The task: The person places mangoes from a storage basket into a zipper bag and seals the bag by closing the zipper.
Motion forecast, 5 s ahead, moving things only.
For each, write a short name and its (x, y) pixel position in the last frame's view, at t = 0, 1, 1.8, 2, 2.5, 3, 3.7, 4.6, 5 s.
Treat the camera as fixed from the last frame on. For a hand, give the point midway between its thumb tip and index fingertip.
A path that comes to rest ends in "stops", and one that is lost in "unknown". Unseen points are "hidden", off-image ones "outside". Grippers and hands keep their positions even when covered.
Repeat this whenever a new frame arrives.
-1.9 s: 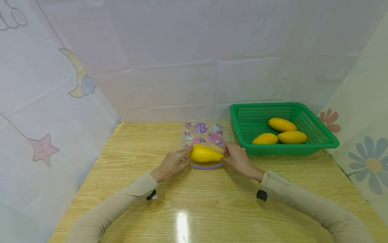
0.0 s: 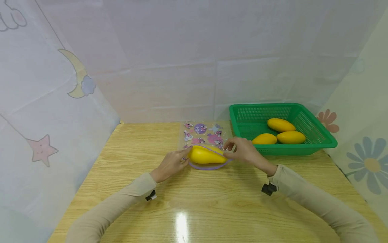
right hand: (229, 153) (234, 140) (242, 131) (245, 130) (249, 127) (253, 125) (258, 125) (266, 127) (269, 126)

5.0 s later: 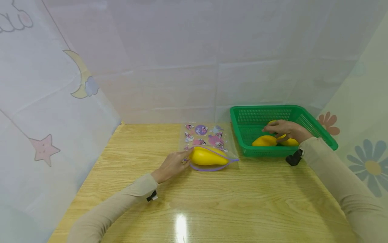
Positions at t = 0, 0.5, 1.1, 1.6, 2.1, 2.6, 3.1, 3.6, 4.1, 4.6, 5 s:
right hand: (270, 128) (272, 129) (271, 130) (270, 133) (269, 134) (269, 132) (269, 136) (269, 137) (273, 136) (273, 134) (275, 132)

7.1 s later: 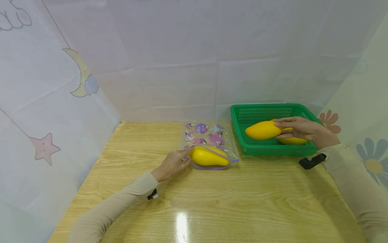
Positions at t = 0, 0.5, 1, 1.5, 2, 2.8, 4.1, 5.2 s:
yellow mango: (264, 130) (261, 131) (259, 131) (256, 134) (255, 135) (248, 142) (231, 155) (222, 163)
right hand: (280, 124) (278, 124) (275, 125) (272, 128) (272, 128) (263, 136) (245, 149) (236, 157)

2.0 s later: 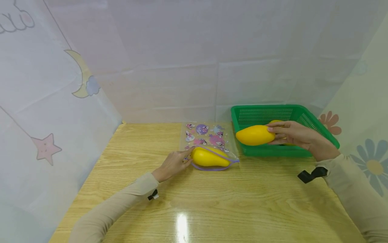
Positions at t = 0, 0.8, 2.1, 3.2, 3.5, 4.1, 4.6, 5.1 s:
yellow mango: (255, 136) (248, 143) (231, 156) (222, 164) (219, 166) (216, 166) (215, 164) (213, 163)
right hand: (273, 129) (263, 137) (245, 150) (236, 158) (234, 160) (230, 163) (228, 161) (226, 161)

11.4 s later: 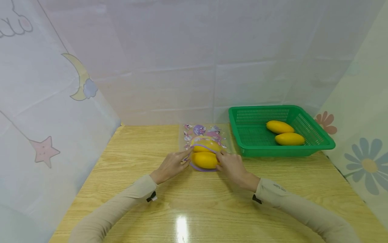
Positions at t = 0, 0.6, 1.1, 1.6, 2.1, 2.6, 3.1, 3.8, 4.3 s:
right hand: (221, 165) (224, 161) (226, 157) (232, 148) (240, 140) (248, 133) (257, 129) (270, 124) (280, 123)

